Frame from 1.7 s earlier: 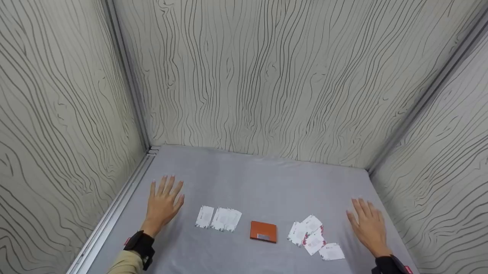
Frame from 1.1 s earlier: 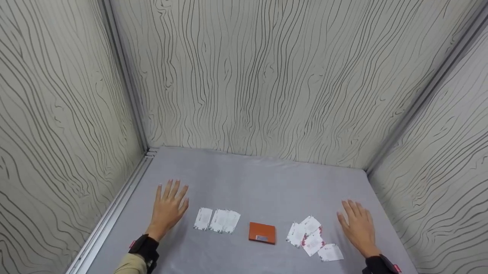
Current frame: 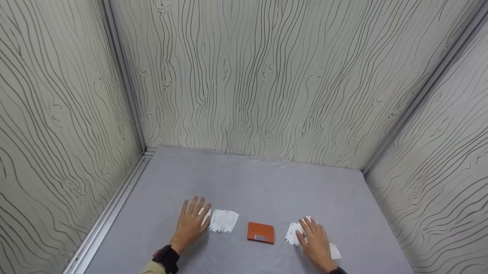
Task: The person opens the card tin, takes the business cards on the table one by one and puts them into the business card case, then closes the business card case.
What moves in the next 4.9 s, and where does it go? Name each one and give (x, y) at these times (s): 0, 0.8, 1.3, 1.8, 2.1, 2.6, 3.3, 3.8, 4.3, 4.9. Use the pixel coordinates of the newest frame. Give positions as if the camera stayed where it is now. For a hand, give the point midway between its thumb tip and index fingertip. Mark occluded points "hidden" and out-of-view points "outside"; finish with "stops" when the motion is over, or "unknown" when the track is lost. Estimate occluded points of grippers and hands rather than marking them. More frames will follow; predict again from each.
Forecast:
left hand: (216, 216) (237, 224) (246, 229) (256, 235) (260, 238) (260, 238) (259, 239) (258, 239) (259, 237) (260, 233)
right hand: (305, 232) (280, 241) (277, 242) stops

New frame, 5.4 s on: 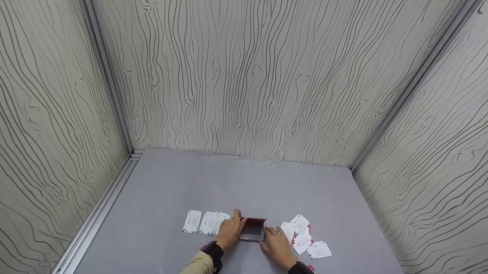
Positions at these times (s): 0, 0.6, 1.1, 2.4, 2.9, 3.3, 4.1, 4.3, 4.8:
left hand: (248, 224) (248, 226) (249, 235) stops
right hand: (268, 242) (268, 242) (268, 243) (269, 244) (282, 236) (288, 238) (290, 240) (291, 240) (292, 235)

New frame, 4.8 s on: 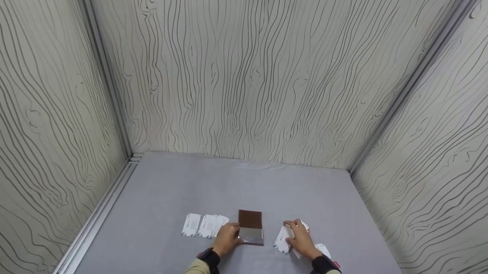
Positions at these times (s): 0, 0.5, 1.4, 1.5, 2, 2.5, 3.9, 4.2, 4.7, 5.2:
white business card with green pattern: (284, 240) (283, 240) (271, 227) (268, 226) (257, 226) (254, 226) (250, 231) stops
right hand: (291, 237) (291, 235) (284, 224) (281, 224) (272, 226) (268, 228) (263, 235) stops

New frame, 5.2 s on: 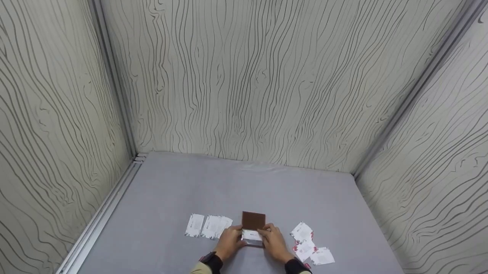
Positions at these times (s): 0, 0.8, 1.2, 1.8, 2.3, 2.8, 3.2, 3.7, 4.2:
right hand: (266, 239) (269, 241) (275, 245) (286, 244) (297, 244) (306, 250) (307, 253) (310, 252) (315, 246)

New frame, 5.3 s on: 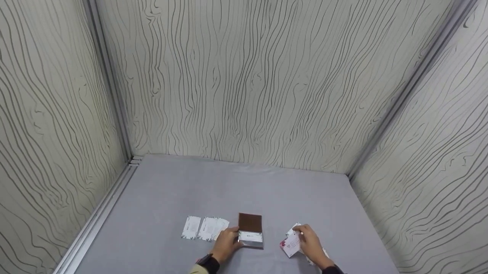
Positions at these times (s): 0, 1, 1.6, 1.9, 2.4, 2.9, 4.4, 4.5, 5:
white business card with red flowers: (291, 244) (280, 238) (268, 233) (262, 231) (256, 228) (253, 230) (249, 235) stops
right hand: (302, 239) (293, 235) (283, 232) (277, 231) (272, 231) (268, 233) (263, 241) stops

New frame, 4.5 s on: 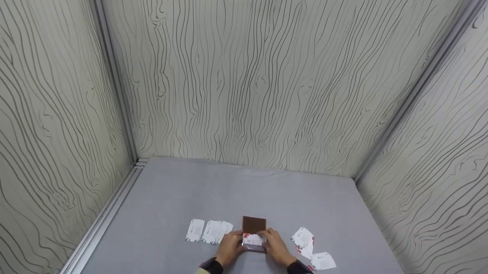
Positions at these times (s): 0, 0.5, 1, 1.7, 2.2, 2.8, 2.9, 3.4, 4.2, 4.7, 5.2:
right hand: (267, 245) (266, 246) (266, 245) (279, 247) (295, 244) (305, 241) (305, 242) (305, 244) (307, 239) (309, 236) (306, 234)

